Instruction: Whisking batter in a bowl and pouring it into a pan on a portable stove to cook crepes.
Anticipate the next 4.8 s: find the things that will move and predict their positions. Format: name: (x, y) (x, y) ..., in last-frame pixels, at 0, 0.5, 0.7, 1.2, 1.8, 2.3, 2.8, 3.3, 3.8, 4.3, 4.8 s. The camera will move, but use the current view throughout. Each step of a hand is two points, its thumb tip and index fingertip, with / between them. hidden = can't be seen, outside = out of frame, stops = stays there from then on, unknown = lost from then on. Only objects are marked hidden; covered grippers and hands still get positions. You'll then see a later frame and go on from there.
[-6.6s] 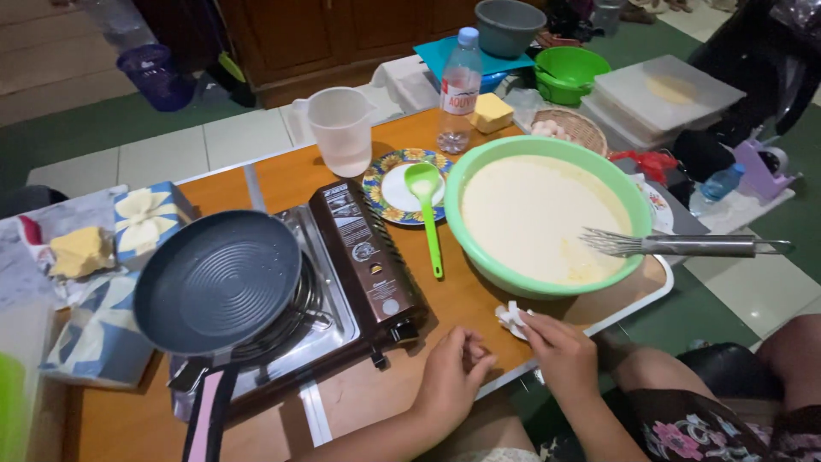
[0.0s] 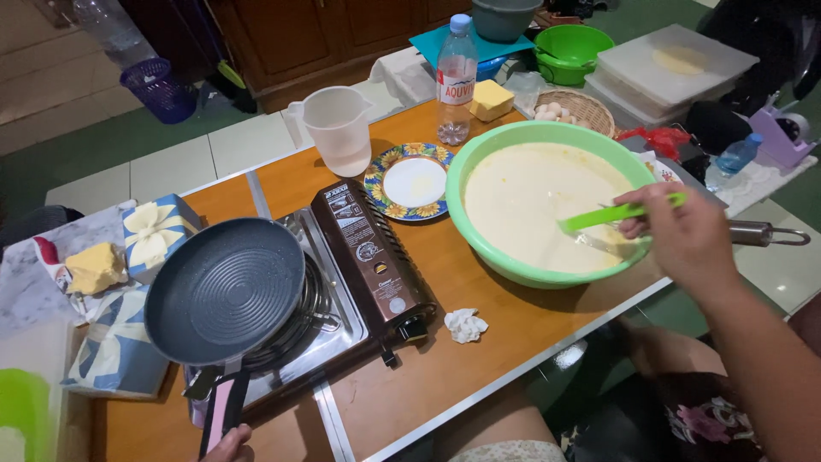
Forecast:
dark frying pan with pink and black handle: hidden hidden hidden (316, 223) (380, 214) (385, 208) (385, 206) (394, 199) (407, 193) (415, 188) (436, 203)
green plastic ladle: (608, 214) (588, 191) (577, 192) (591, 182) (582, 197) (590, 197) (600, 204) (614, 193) (629, 184) (640, 167) (650, 159)
right hand: (640, 194)/(619, 205) (667, 192)/(649, 198) (619, 249)/(611, 240) (657, 173)/(639, 180) (658, 175)/(640, 183) (674, 169)/(655, 174) (700, 158)/(675, 176) (720, 151)/(694, 169) (744, 144)/(710, 166) (777, 129)/(746, 142) (786, 123)/(760, 135)

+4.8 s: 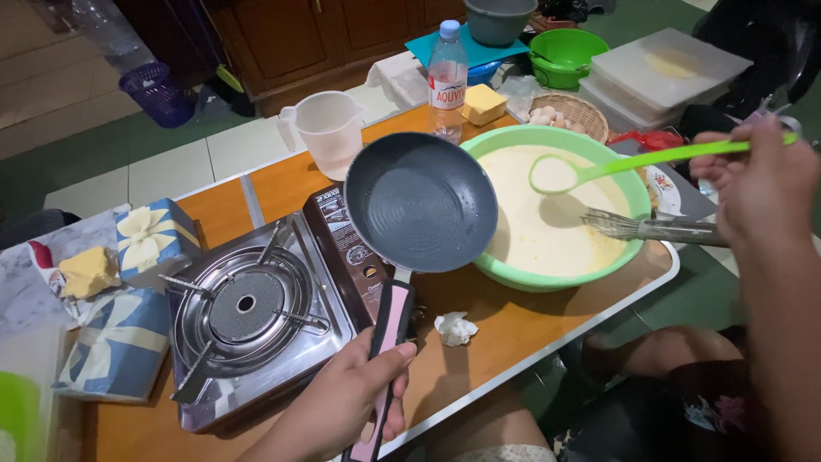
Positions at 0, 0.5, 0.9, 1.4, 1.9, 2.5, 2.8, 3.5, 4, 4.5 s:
dark frying pan with pink and black handle: (419, 203) (471, 224) (434, 199) (386, 189) (428, 190) (398, 212) (396, 201) (330, 118) (310, 144) (319, 157)
green plastic ladle: (634, 162) (567, 154) (520, 154) (495, 170) (538, 164) (459, 156) (412, 159) (377, 121) (420, 150) (454, 160)
left hand: (409, 345)/(398, 364) (428, 358)/(408, 384) (397, 372)/(391, 383) (372, 339)/(346, 381) (393, 289)/(404, 329) (446, 313)/(460, 320) (454, 313)/(466, 319) (438, 308)/(440, 306) (379, 337)/(375, 336) (348, 350)/(323, 368)
right hand: (762, 126)/(738, 139) (678, 89)/(656, 115) (617, 124)/(605, 131) (591, 143)/(573, 153) (626, 152)/(601, 161) (529, 179)/(525, 178) (462, 196)/(460, 184) (481, 197)/(471, 189) (531, 150)/(514, 151) (552, 175)/(530, 178)

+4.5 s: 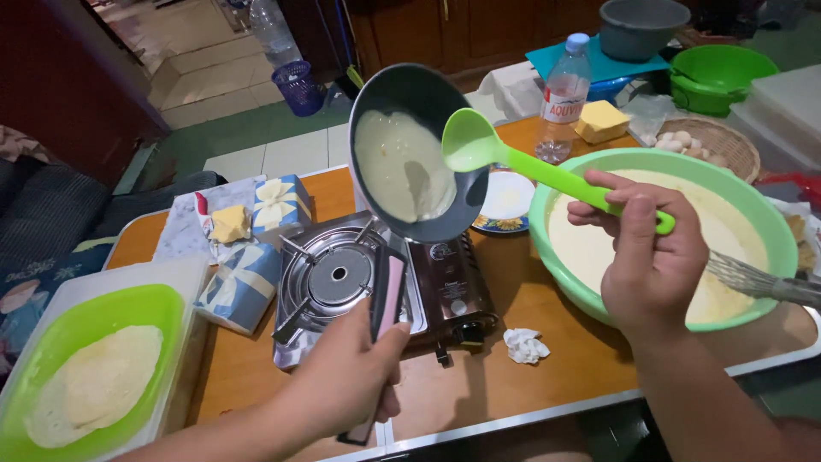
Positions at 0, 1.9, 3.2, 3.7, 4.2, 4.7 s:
dark frying pan with pink and black handle: (418, 154) hidden (437, 187) (440, 224) (502, 259) (510, 261)
green plastic ladle: (541, 172) (711, 213) (658, 250) (700, 255) (688, 241) (630, 250)
right hand: (642, 200)/(619, 200) outside/(804, 253) (721, 276)/(708, 276) (810, 263)/(786, 270) outside (722, 269)/(707, 269)

